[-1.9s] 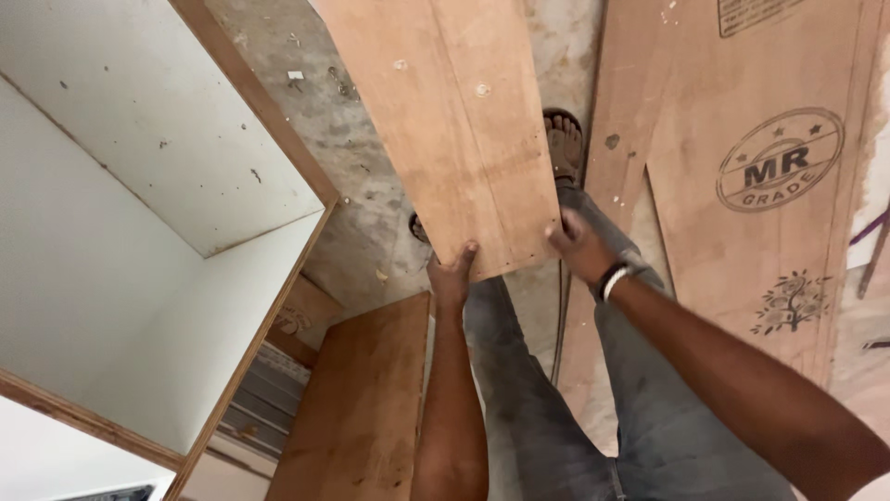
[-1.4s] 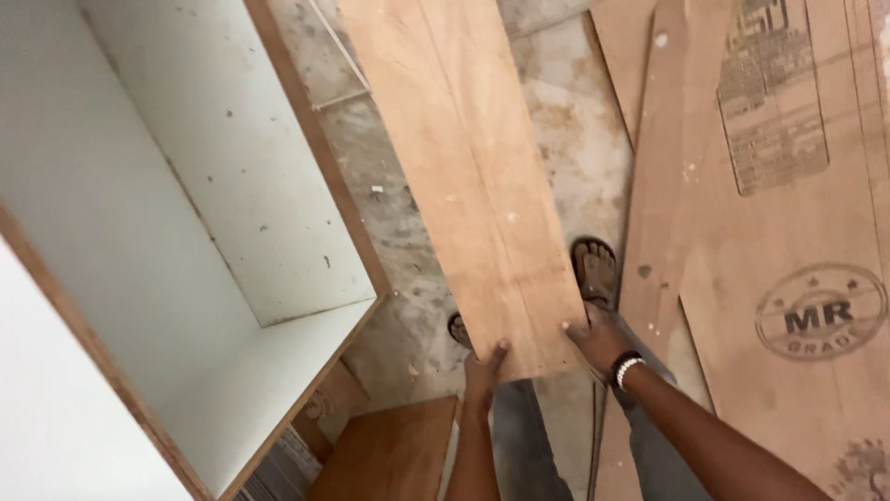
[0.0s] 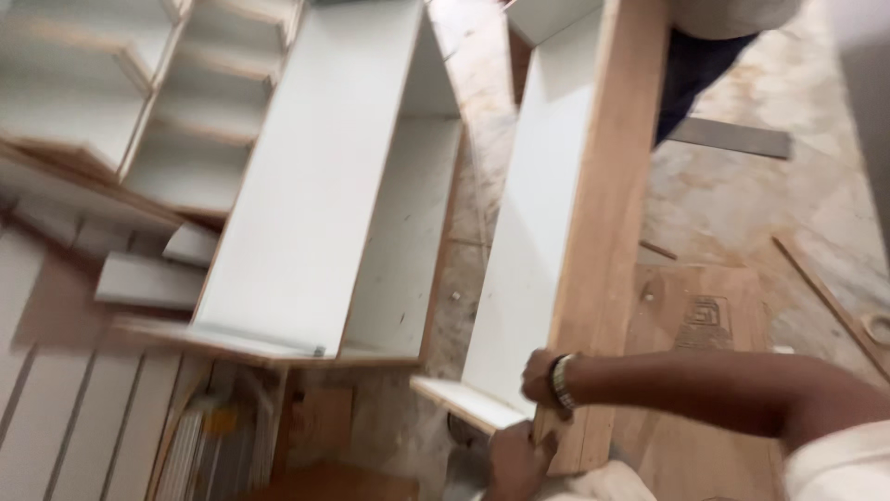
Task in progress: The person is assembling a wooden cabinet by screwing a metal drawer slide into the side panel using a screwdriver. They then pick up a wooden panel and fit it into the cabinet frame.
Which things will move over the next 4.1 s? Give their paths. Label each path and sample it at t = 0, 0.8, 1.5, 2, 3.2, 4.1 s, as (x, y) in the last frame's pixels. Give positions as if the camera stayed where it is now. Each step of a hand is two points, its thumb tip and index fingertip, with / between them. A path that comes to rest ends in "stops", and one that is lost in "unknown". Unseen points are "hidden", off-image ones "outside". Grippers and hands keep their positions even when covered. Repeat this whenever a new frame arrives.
plywood drawer with white interior: (556, 223) (581, 313) (525, 277) (526, 273) (523, 266) (561, 192)
metal drawer slide: (257, 340) hidden hidden hidden hidden (260, 364)
left hand: (558, 435)/(537, 442) (503, 403)/(536, 390) (438, 374)/(475, 354) (444, 365)/(480, 349) (375, 366)/(382, 370) (348, 375)/(342, 375)
right hand: (573, 420)/(558, 397) (709, 457)/(687, 422) (648, 408)/(619, 390) (637, 426)/(597, 410) (653, 433)/(620, 424) (646, 454)/(645, 446)

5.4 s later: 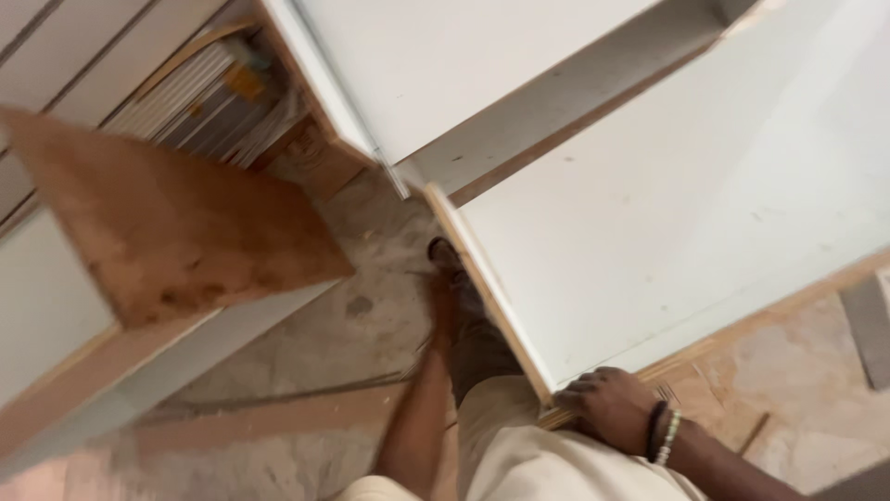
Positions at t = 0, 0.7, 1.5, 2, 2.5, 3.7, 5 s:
plywood drawer with white interior: (681, 209) (612, 235) (603, 222) (609, 215) (604, 213) (580, 208) (579, 212)
metal drawer slide: (355, 118) (355, 118) (332, 99) (328, 93) hidden hidden hidden
left hand: (448, 266)/(443, 267) (433, 233)/(421, 233) (378, 168)/(366, 174) (432, 227)/(435, 233) (467, 252)/(493, 251) (456, 234)/(490, 237) (456, 227)/(484, 227)
right hand: (567, 421)/(555, 400) (580, 416)/(561, 386) (549, 402)/(534, 381) (542, 396)/(528, 376) (556, 406)/(535, 375) (562, 384)/(540, 354) (560, 380)/(541, 350)

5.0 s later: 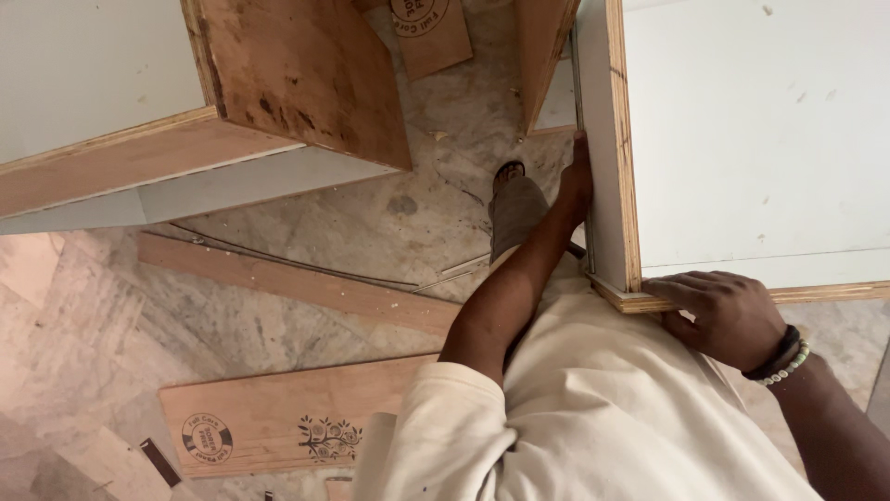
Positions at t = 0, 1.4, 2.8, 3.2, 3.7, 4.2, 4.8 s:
plywood drawer with white interior: (751, 153) (743, 158) (752, 171) (751, 171) (766, 166) (779, 160) (780, 141)
left hand: (578, 133)/(596, 150) (579, 130)/(597, 155) (575, 131)/(596, 155) (574, 134)/(594, 160) (575, 133)/(595, 159) (574, 138)/(594, 163) (574, 143)/(592, 168)

